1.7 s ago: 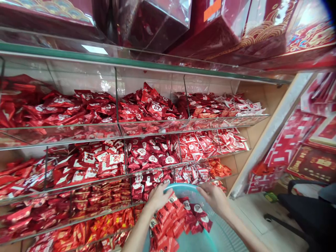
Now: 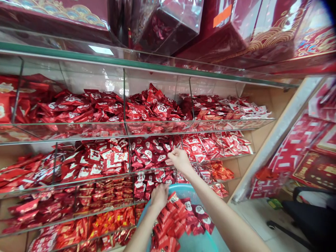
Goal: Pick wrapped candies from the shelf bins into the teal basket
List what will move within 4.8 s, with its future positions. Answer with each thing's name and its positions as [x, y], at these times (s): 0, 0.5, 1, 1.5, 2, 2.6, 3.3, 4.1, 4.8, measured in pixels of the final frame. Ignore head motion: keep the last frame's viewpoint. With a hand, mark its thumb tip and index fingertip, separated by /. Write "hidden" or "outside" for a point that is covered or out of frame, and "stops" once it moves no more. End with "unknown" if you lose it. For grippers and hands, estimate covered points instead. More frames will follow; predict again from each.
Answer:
teal plastic basket: [192, 228] [195, 236] [198, 236] [199, 235] [193, 226] [192, 225] [192, 232] [197, 234] [196, 234]
dark red candy packet with white label: [170, 161] [186, 172] [199, 209] [200, 210] hidden hidden hidden hidden hidden
dark red candy packet with white label: hidden hidden hidden hidden hidden hidden [168, 154] [200, 205] [196, 206]
right hand: [168, 154]/[170, 157] [197, 169]/[200, 173] [201, 201]/[204, 199] [188, 192]/[190, 196] [187, 187]/[187, 189] [162, 155]/[154, 143] [162, 163]/[161, 145] [201, 209]/[201, 201] [198, 212]/[196, 199]

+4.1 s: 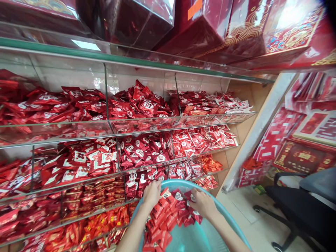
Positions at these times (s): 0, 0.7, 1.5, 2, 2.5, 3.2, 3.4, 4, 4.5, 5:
teal plastic basket: [188, 225] [187, 225] [183, 218] [182, 217] [184, 220] [187, 225] [188, 224] [187, 223] [184, 223] [184, 220]
dark red candy packet with white label: hidden hidden hidden hidden [141, 150] [179, 172] [183, 187] [179, 194] hidden hidden
right hand: [192, 201]/[192, 194] [189, 205]/[187, 193] [174, 173]/[172, 169] [138, 160]/[140, 150] [141, 157]/[138, 149] [179, 176]/[177, 172] [184, 189]/[182, 186] [185, 193]/[179, 194] [178, 187]/[167, 184] [133, 156]/[138, 152]

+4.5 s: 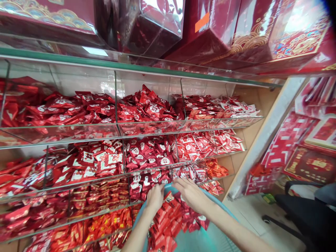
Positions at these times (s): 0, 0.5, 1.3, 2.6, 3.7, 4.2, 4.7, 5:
teal plastic basket: [188, 228] [188, 225] [187, 229] [192, 233] [186, 226] [189, 224] [191, 224] [192, 225]
dark red candy packet with white label: hidden [141, 157] [140, 161] [191, 199] hidden hidden hidden hidden
right hand: [182, 190]/[172, 188] [138, 158]/[143, 154] [143, 154]/[143, 157] [197, 200]/[194, 199] [146, 148]/[149, 149] [147, 146]/[147, 149] [149, 145]/[149, 148] [150, 143]/[149, 146]

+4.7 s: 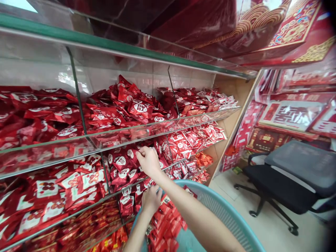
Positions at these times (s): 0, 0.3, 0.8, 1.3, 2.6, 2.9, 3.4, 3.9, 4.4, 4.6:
teal plastic basket: [193, 225] [194, 226] [180, 233] outside outside outside outside outside outside outside
dark red candy packet with white label: hidden [141, 152] [147, 157] [163, 177] [162, 214] hidden hidden hidden hidden hidden
left hand: [159, 190]/[160, 189] [159, 190]/[160, 189] [164, 186]/[167, 183] [160, 193]/[164, 190] [148, 199]/[152, 194] [147, 205]/[151, 198] [134, 220]/[140, 211] outside/[102, 240] outside outside
right hand: [137, 152]/[137, 156] [138, 150]/[137, 154] [158, 154]/[159, 156] [169, 171]/[172, 173] [164, 207]/[161, 210] [182, 191]/[183, 199] [172, 210]/[179, 225] [135, 249]/outside outside outside

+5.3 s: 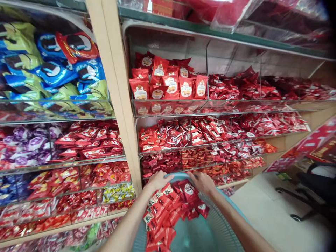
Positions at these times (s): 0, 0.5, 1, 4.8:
teal plastic basket: [189, 218] [167, 246] [152, 249] hidden
left hand: [174, 175]/[167, 182] [157, 184]/[151, 188] [136, 188]/[138, 194] unknown
right hand: [189, 172]/[193, 180] [201, 218]/[201, 211] outside/[193, 249] unknown

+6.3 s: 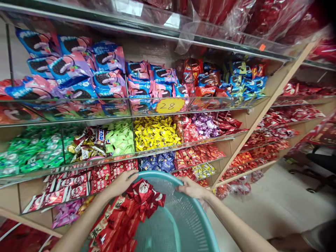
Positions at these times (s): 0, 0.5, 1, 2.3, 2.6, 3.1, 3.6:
teal plastic basket: [155, 218] [154, 216] [157, 219] [164, 222] [164, 222] [164, 222] [163, 218]
small blue wrapped candy: hidden hidden [166, 164] [174, 196] [173, 205] [169, 206] [171, 208]
left hand: [139, 175]/[141, 175] [134, 181]/[127, 189] [137, 177]/[130, 185] [152, 174]/[145, 180] stops
right hand: [177, 191]/[172, 189] [165, 187]/[163, 187] [166, 168]/[162, 162] [181, 202]/[177, 206] [179, 206]/[177, 210] [177, 210]/[172, 212] [173, 217]/[173, 218]

